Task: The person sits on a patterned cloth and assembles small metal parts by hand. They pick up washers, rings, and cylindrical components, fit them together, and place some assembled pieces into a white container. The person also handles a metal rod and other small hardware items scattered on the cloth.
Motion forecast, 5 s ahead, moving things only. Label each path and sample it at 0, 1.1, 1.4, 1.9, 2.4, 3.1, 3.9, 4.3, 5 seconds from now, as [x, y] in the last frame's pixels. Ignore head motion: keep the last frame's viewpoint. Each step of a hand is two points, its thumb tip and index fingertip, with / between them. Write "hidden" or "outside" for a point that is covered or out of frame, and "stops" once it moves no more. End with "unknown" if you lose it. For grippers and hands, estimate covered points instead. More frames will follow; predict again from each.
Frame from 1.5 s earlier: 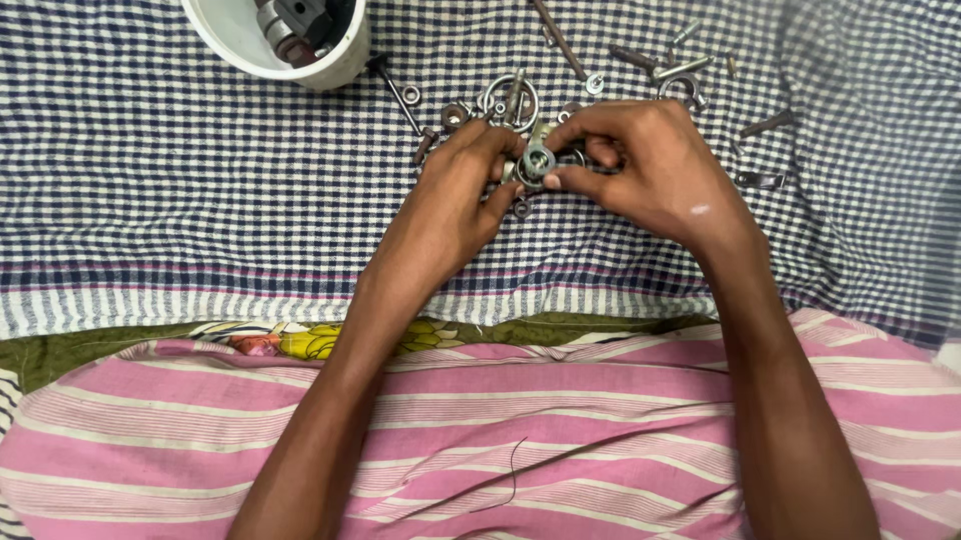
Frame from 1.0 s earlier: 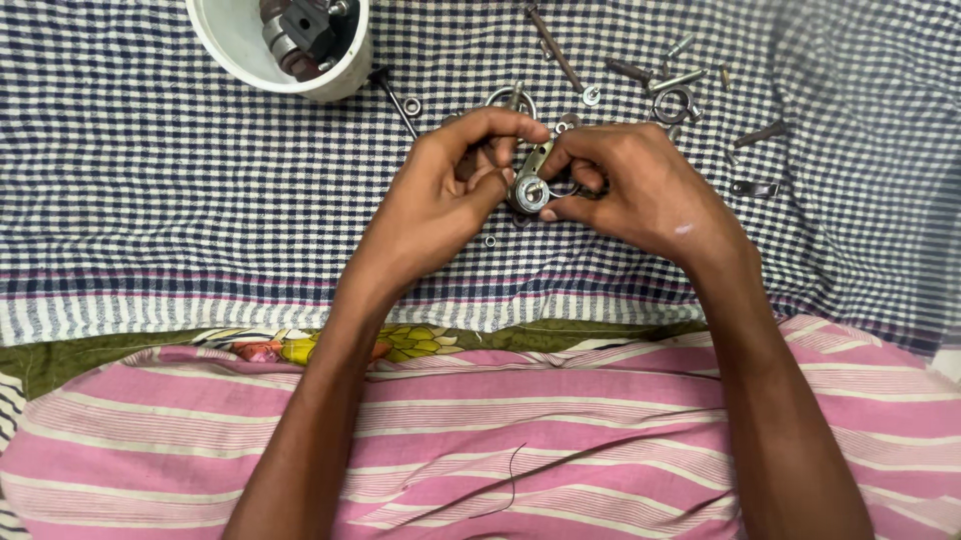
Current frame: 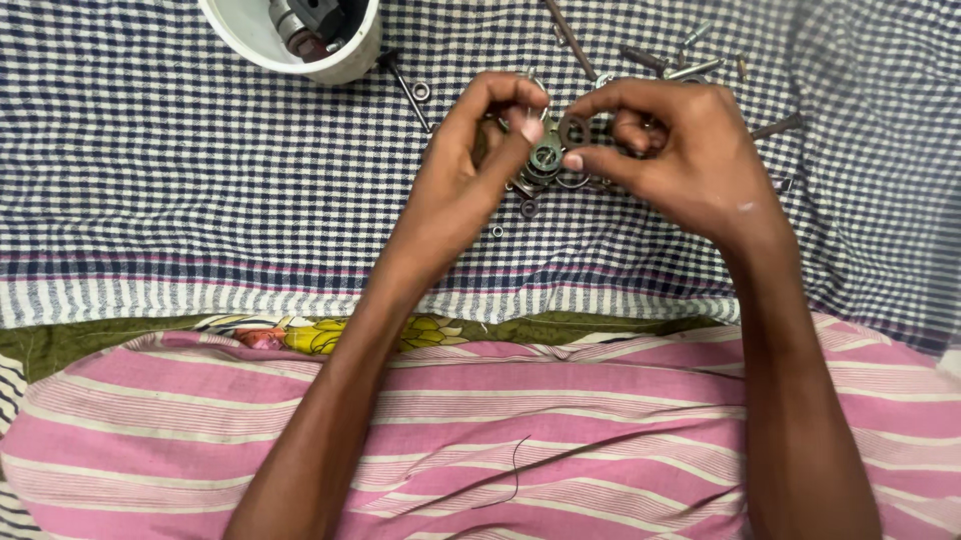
bolt assembly with brass-coloured plates: [544, 159] [543, 174] [543, 174] [540, 175] [536, 176] [532, 174] [535, 174] [529, 176] [541, 167]
dark brown washer: [574, 132] [543, 177] [542, 177] [539, 180] [536, 183] [533, 182] [535, 176] [536, 162] [562, 103]
brown disc with small hole: hidden [507, 156] [526, 146] [518, 144] [511, 142] [497, 152] [481, 164] hidden hidden
steel ring linchpin: [529, 97] [529, 97] [529, 97] [529, 97] [529, 97] [491, 91] stops
left hand: [541, 130]/[545, 107] [504, 171]/[525, 117] [520, 143]/[532, 100] [555, 162]/[552, 134] [496, 133]/[507, 103] [490, 129]/[496, 106] [523, 158]/[534, 135] [513, 141]/[528, 142] [530, 166]/[529, 164]
right hand: [576, 167]/[580, 121] [545, 204]/[553, 163] [543, 202]/[554, 161] [548, 197]/[556, 161] [539, 212]/[546, 171] [538, 207]/[548, 165] [544, 203]/[549, 164] [551, 187]/[548, 151] [571, 130]/[573, 93]

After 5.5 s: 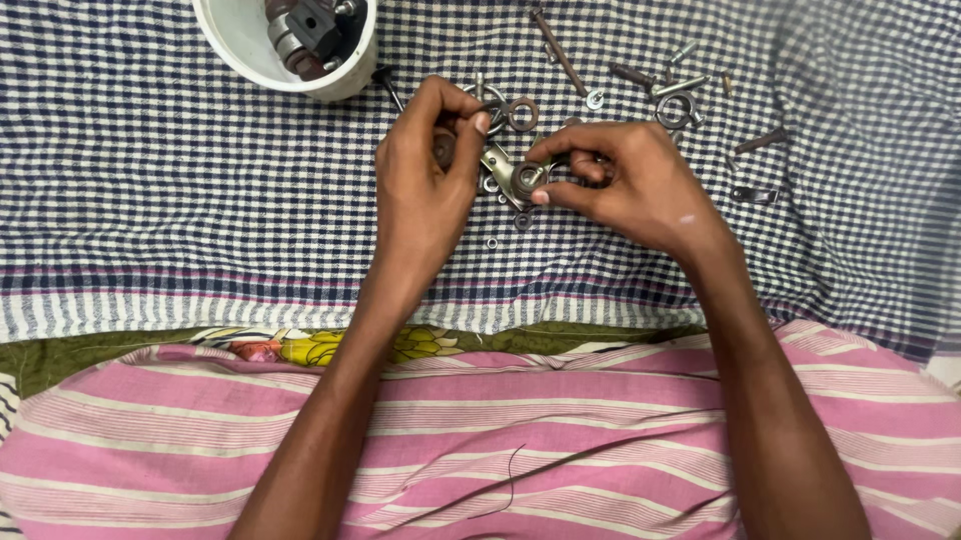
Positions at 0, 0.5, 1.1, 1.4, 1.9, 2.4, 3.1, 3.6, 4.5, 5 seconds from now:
bolt assembly with brass-coloured plates: [518, 179] [518, 179] [518, 179] [518, 179] [534, 184] [535, 205] [537, 201] [533, 195] [543, 190] [535, 192]
silver washer: hidden hidden [543, 165] [540, 162] [534, 187] [539, 207] [544, 206] [538, 201] hidden hidden
rusty wide-hole washer: [521, 114] [521, 114] hidden hidden hidden hidden [540, 196] [543, 198] [543, 195] [538, 191]
left hand: [475, 120]/[477, 126] [488, 129]/[488, 126] [540, 182]/[533, 153] [541, 177]/[533, 154] [542, 208]/[541, 167] [533, 234]/[540, 191] [542, 217]/[532, 184] [536, 230]/[539, 180] [549, 224]/[547, 182] [544, 219]/[540, 176]
right hand: [539, 202]/[533, 162] [545, 148]/[529, 123] [561, 159]/[546, 142] [550, 157]/[543, 138] [553, 133]/[551, 130] [554, 165]/[551, 157] [561, 188]/[556, 189] [562, 192]/[564, 195] [609, 170]/[587, 162] [585, 171]/[555, 164]

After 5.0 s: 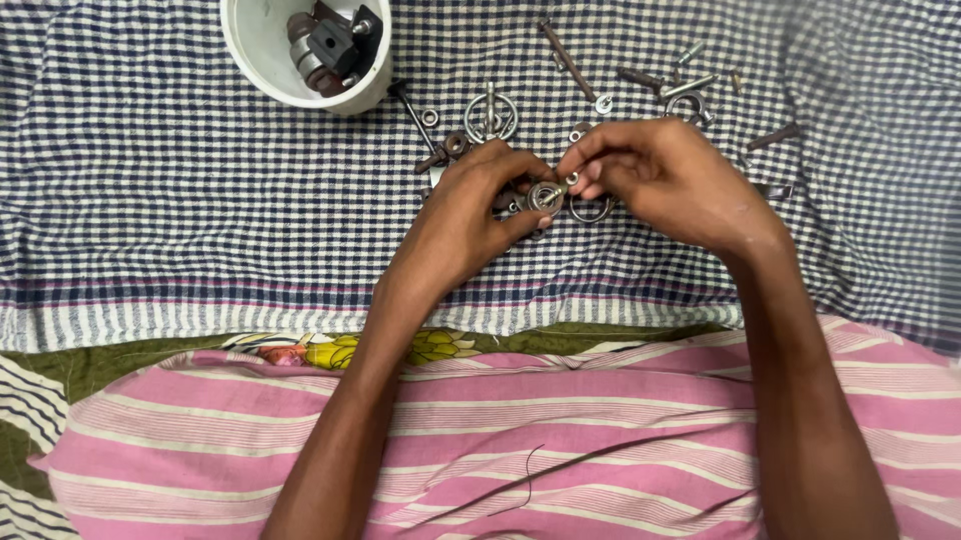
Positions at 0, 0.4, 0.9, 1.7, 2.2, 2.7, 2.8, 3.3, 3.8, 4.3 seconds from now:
brown disc with small hole: hidden hidden hidden [552, 175] [550, 190] stops
left hand: [552, 223]/[549, 182] [552, 229]/[552, 183] [550, 231]/[550, 184] [569, 194]/[570, 156] [560, 207]/[558, 174] [550, 220]/[559, 171] [554, 219]/[564, 169] [548, 222]/[555, 171] stops
right hand: [592, 175]/[562, 169] [570, 198]/[571, 188] [585, 170]/[579, 156] [583, 167]/[568, 156] [576, 200]/[559, 176] [565, 219]/[564, 185] [566, 224]/[568, 191] [562, 218]/[567, 173] [566, 214]/[560, 174] [568, 208]/[561, 176]

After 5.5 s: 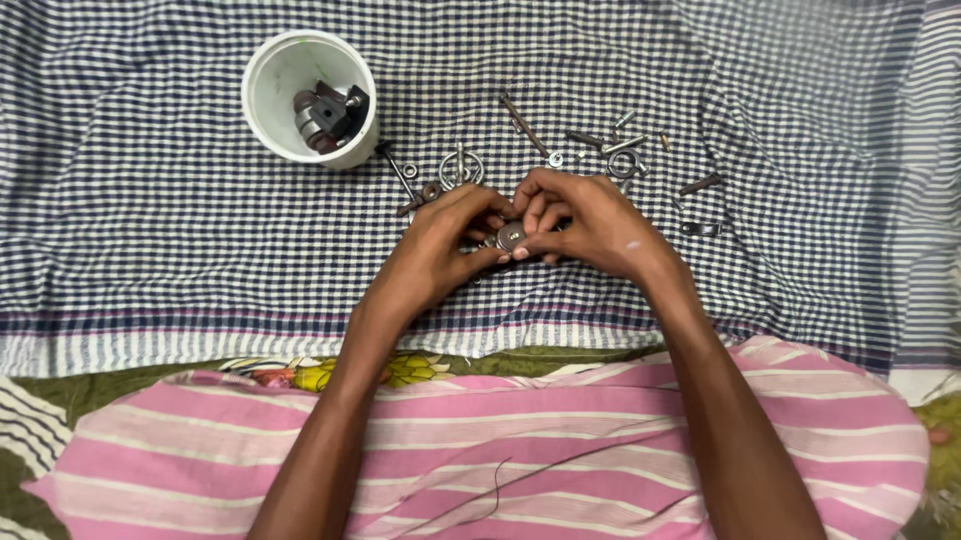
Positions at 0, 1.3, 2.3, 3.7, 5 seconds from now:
brown disc with small hole: [512, 235] [513, 258] [511, 243] [501, 238] [509, 236]
left hand: [509, 255]/[510, 211] [516, 279]/[511, 245] [517, 262]/[505, 233] [519, 255]/[500, 228] [526, 252]/[504, 226]
right hand: [517, 244]/[517, 217] [628, 144]/[617, 130] [618, 153]/[600, 146] [520, 235]/[509, 221] [525, 234]/[509, 220]

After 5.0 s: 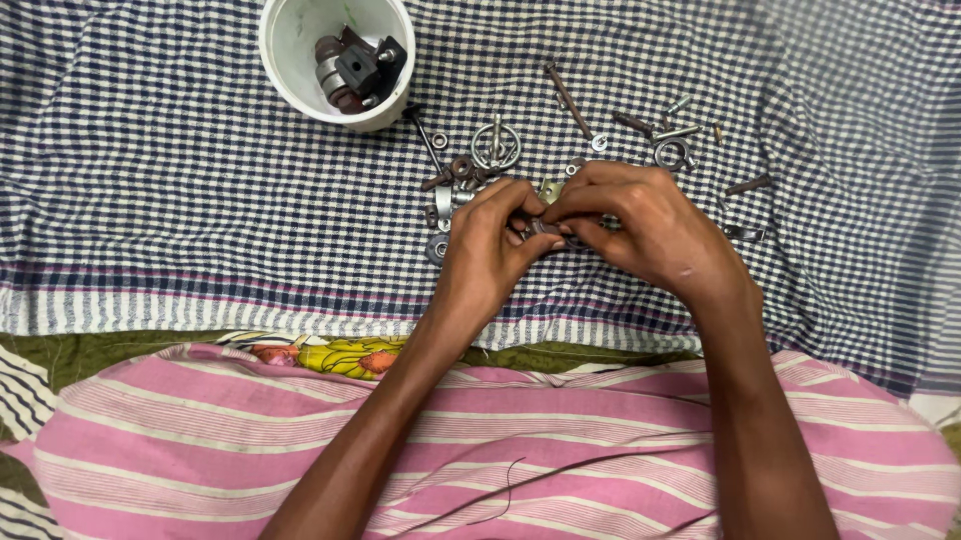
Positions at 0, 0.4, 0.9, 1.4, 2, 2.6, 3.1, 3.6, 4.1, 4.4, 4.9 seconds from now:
bolt assembly with brass-coloured plates: [545, 222] [545, 219] [548, 217] [547, 219] [544, 220] [548, 215] [561, 181] [552, 180] [530, 170] [529, 170] [530, 177]
brown disc with small hole: [545, 228] [548, 224] [553, 221] [553, 221] [553, 222] [563, 217] [582, 179] [573, 176] [545, 166] [545, 167] [547, 178]
small silver nut: hidden [554, 221] [557, 218] [559, 218] [565, 220] [573, 219] [577, 199] [581, 177] [555, 164] [556, 167] hidden
left hand: [562, 247]/[542, 217] [564, 245]/[541, 217] [561, 242]/[543, 217] [565, 243]/[543, 217] [558, 248]/[550, 206] [501, 225]/[518, 214] [527, 205]/[541, 178] [517, 184]/[523, 162] [498, 177]/[502, 159] [498, 175]/[502, 158] [502, 175]/[505, 166]
right hand: [566, 229]/[550, 212] [559, 207]/[557, 196] [575, 198]/[581, 196] [576, 219]/[573, 200] [577, 224]/[575, 202] [590, 223]/[579, 206] [597, 180]/[586, 181] [586, 153]/[585, 202] [565, 180]/[554, 161] [559, 179]/[556, 164] [563, 158]/[559, 189]

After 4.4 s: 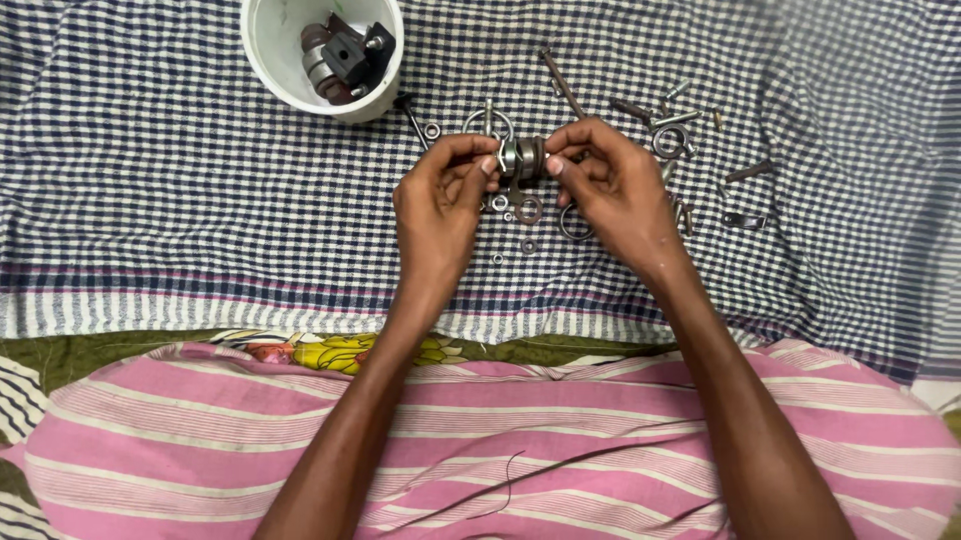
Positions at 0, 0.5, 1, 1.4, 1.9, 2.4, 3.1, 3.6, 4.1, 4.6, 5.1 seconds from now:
left hand: [490, 165]/[494, 148] [493, 165]/[497, 156] [488, 161]/[494, 152] [486, 163]/[495, 151] [490, 164]/[496, 152] [488, 165]/[495, 151] [480, 169]/[493, 159] [496, 162]/[501, 147] [509, 188]/[511, 144] [499, 169]/[500, 158] [514, 185]/[518, 143]
right hand: [551, 168]/[549, 154] [555, 147]/[553, 178] [555, 158]/[556, 173] [551, 166]/[552, 181] [559, 174]/[557, 183] [571, 175]/[553, 178] [553, 158]/[554, 197] [565, 153]/[545, 154] [564, 166]/[526, 166] [526, 171]/[527, 143] [572, 139]/[553, 126]

